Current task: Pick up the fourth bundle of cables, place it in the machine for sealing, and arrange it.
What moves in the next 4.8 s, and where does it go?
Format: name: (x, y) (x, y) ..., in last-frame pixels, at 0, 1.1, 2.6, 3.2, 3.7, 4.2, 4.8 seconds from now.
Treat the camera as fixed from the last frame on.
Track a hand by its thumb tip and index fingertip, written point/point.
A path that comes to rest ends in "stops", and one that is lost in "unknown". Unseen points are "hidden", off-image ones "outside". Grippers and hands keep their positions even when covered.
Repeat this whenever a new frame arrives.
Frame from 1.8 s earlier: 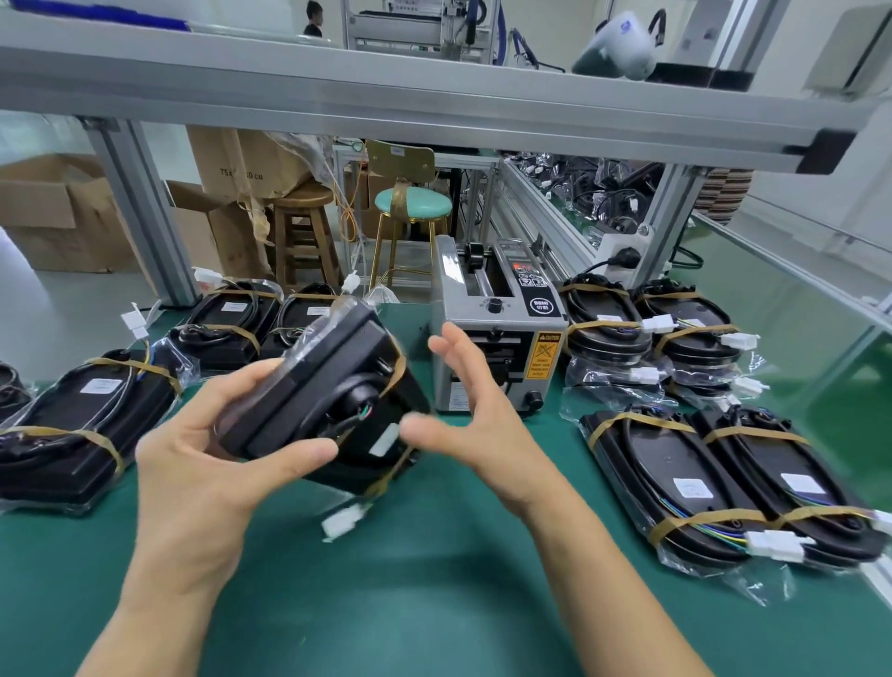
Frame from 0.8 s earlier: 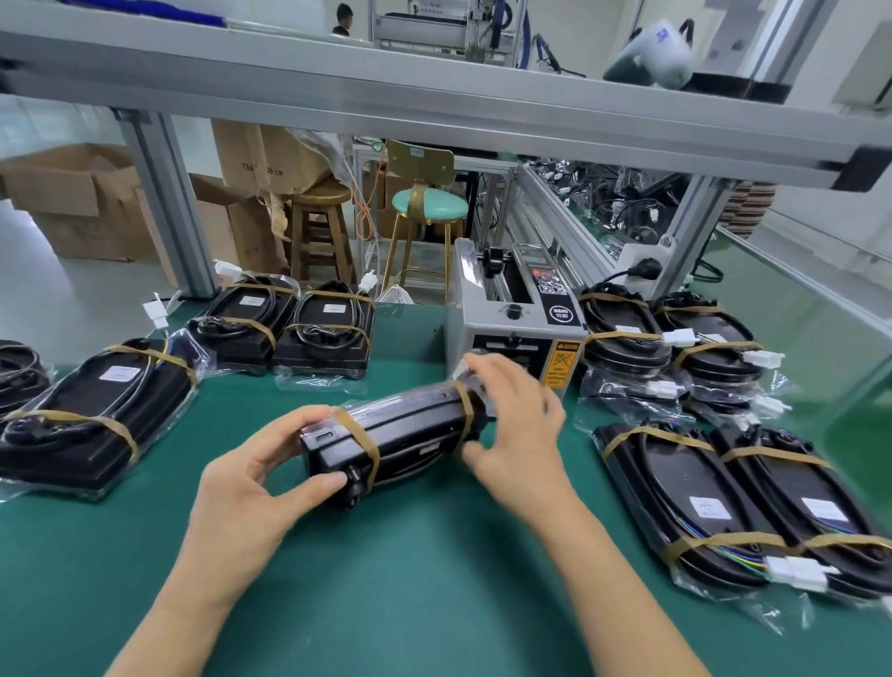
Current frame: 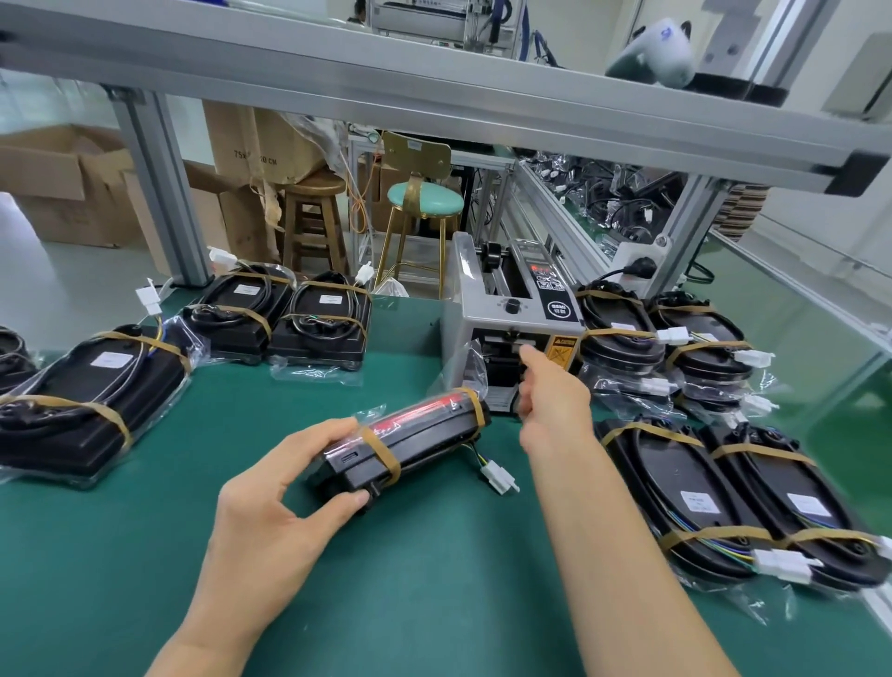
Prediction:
black lamp unit with banded cable: (401, 444) (391, 456) (396, 457) (364, 472) (390, 471) (391, 471) (392, 462)
left hand: (363, 505)/(360, 432) (392, 511)/(373, 442) (388, 512)/(378, 441) (307, 504)/(288, 400) (397, 417)/(403, 416) (380, 387)/(380, 402) (411, 475)/(405, 409)
right hand: (509, 346)/(516, 354) (367, 466)/(367, 471) (362, 473)/(407, 414) (434, 447)/(441, 382) (440, 422)/(432, 413) (436, 419)/(423, 411) (527, 366)/(517, 376)

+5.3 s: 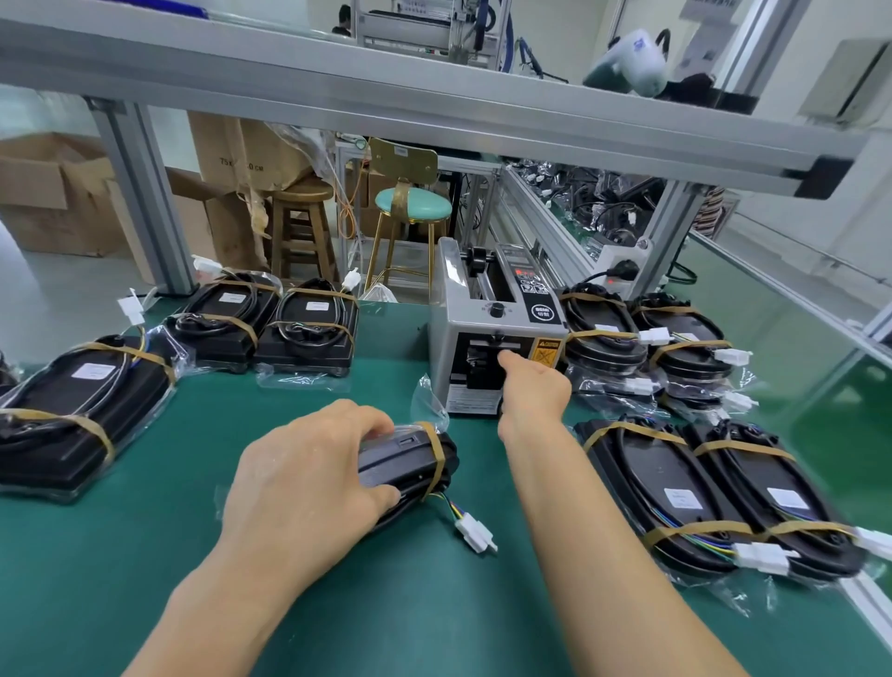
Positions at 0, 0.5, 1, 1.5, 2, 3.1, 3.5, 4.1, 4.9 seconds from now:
black lamp unit with banded cable: (387, 472) (388, 462) (388, 465) (393, 463) (392, 461) (397, 461) (397, 431) (426, 479) (279, 450)
left hand: (401, 487)/(390, 430) (410, 473)/(392, 430) (404, 491)/(395, 446) (402, 494)/(393, 449) (405, 488)/(393, 444) (404, 488)/(393, 439) (376, 501)/(344, 375) (407, 406)/(414, 336) (268, 351)/(287, 331)
right hand: (500, 353)/(506, 359) (417, 434)/(406, 443) (405, 436)/(400, 452) (415, 437)/(406, 456) (413, 436)/(410, 446) (393, 454)/(446, 395) (421, 527)/(462, 405) (413, 520)/(437, 405) (327, 507)/(359, 404)

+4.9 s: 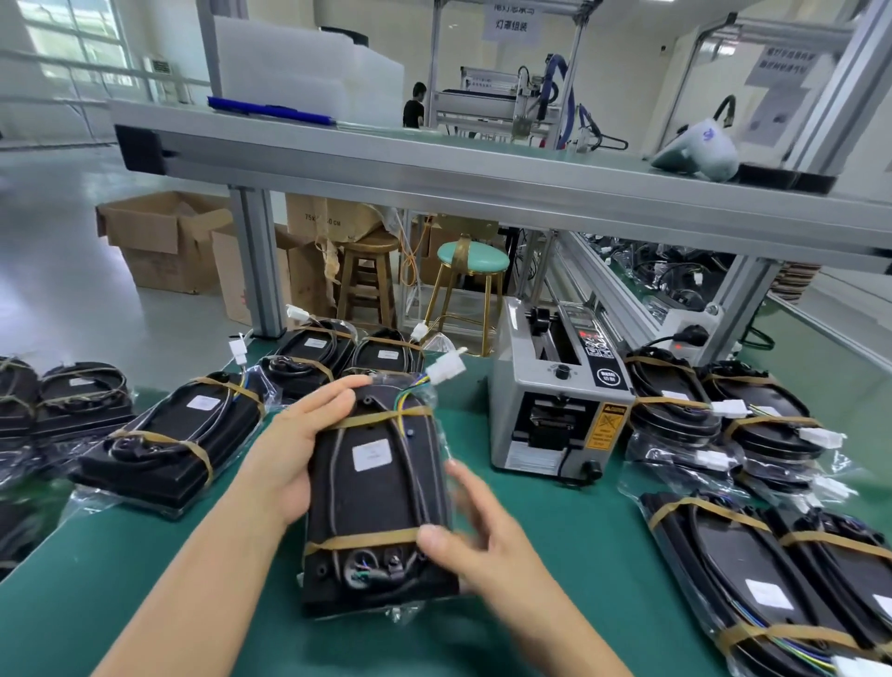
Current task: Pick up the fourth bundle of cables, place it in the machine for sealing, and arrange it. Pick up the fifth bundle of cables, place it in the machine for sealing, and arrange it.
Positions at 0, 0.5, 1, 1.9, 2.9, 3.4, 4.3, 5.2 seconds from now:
black lamp unit with banded cable: (374, 496) (309, 471) (288, 461) stops
black lamp unit with banded cable: (736, 586) (736, 586) (736, 586) (737, 586) (584, 589) (524, 503) (472, 491) (465, 487)
left hand: (356, 399)/(372, 382) (346, 419)/(341, 386) (346, 453)/(349, 422) (502, 540)/(520, 529) (541, 507)/(546, 496) (437, 487)/(469, 461) (480, 523)/(484, 424) (461, 535)/(478, 447)
right hand: (401, 554)/(431, 455) (324, 492)/(342, 462) (323, 493)/(333, 470) (675, 560)/(738, 483) (603, 674)/(533, 492) (623, 451)/(629, 432) (487, 518)/(486, 432) (560, 420)/(551, 437)

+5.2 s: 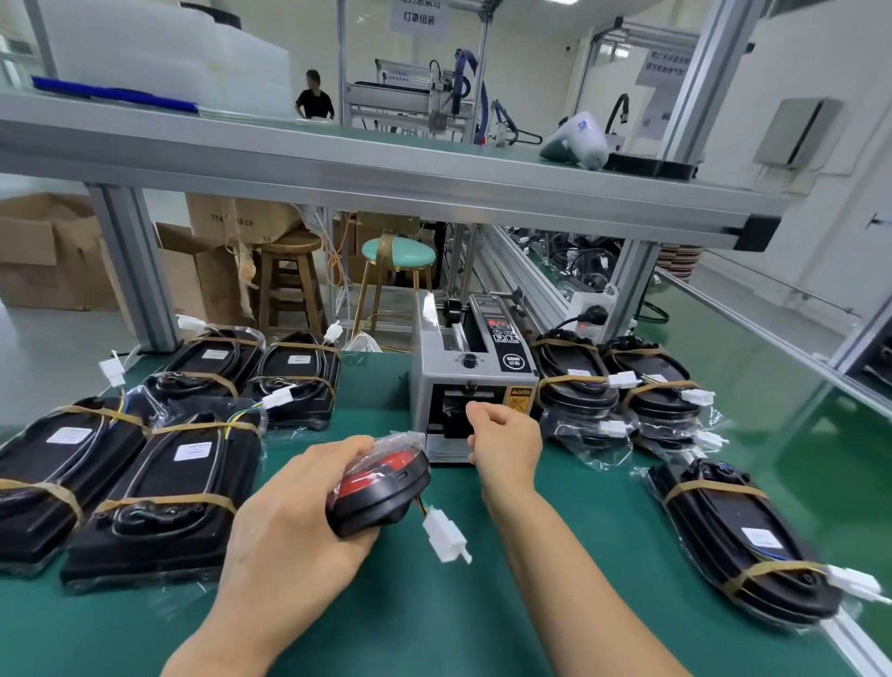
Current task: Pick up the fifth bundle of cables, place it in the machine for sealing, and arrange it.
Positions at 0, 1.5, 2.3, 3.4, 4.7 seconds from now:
right hand: (472, 408)/(464, 425) (468, 401)/(468, 404) (475, 402)/(469, 406) (450, 437)/(448, 456) (464, 487)/(464, 506)

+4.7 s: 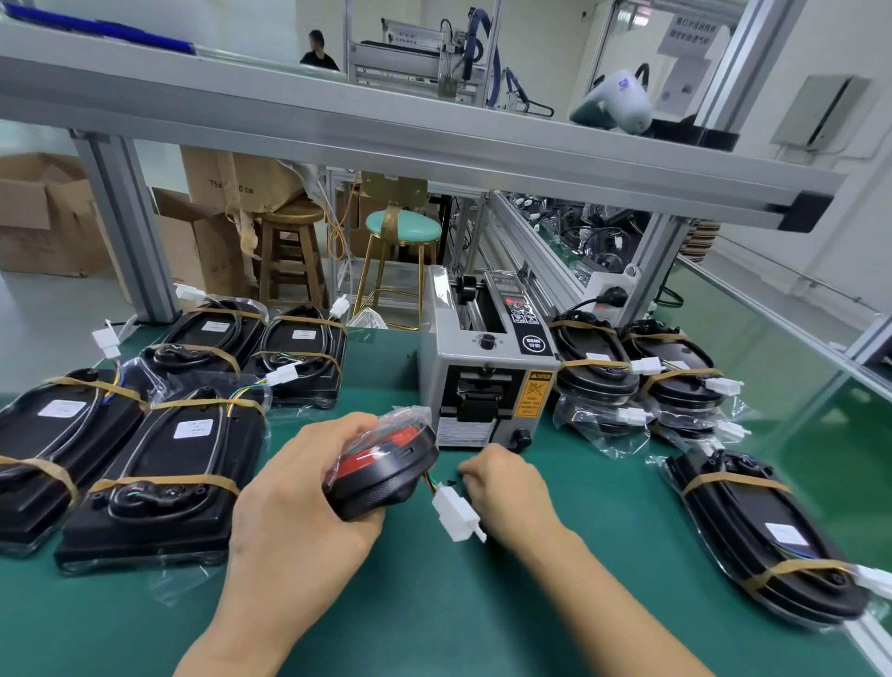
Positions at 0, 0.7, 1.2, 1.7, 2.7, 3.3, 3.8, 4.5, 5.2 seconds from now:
black lamp unit with banded cable: (371, 469) (378, 469) (380, 473) (381, 472) (386, 476) (377, 480) (342, 497) (351, 507) (357, 479)
left hand: (376, 513)/(382, 418) (381, 515)/(394, 425) (378, 515)/(397, 429) (388, 513)/(388, 428) (383, 512)/(386, 427) (327, 568)/(319, 428) (332, 543)/(319, 454) (325, 563)/(338, 456) (343, 559)/(341, 464)
right hand: (476, 473)/(477, 492) (498, 396)/(490, 400) (484, 384)/(485, 388) (425, 454)/(420, 474) (412, 446)/(429, 416) (413, 520)/(415, 426) (360, 492)/(349, 424) (352, 445)/(374, 456) (502, 391)/(492, 404)

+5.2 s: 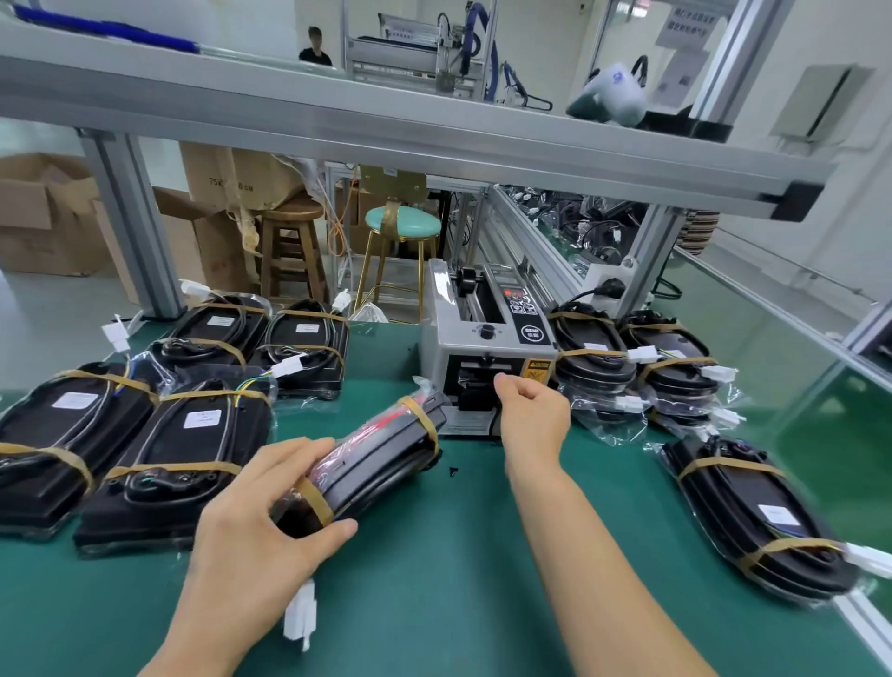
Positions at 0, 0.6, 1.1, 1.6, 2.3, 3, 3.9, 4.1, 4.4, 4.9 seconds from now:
left hand: (350, 539)/(347, 448) (362, 537)/(342, 446) (375, 443)/(337, 440) (343, 435)/(356, 436) (362, 531)/(366, 449) (350, 528)/(337, 453) (354, 526)/(361, 431) (348, 516)/(388, 459) (364, 529)/(373, 468) (357, 533)/(372, 465)
right hand: (502, 380)/(491, 392) (454, 378)/(451, 386) (386, 416)/(372, 434) (354, 439)/(354, 469) (366, 456)/(369, 471) (357, 465)/(361, 483) (382, 461)/(381, 478) (391, 462)/(386, 479) (363, 468)/(374, 487) (362, 473)/(372, 493)

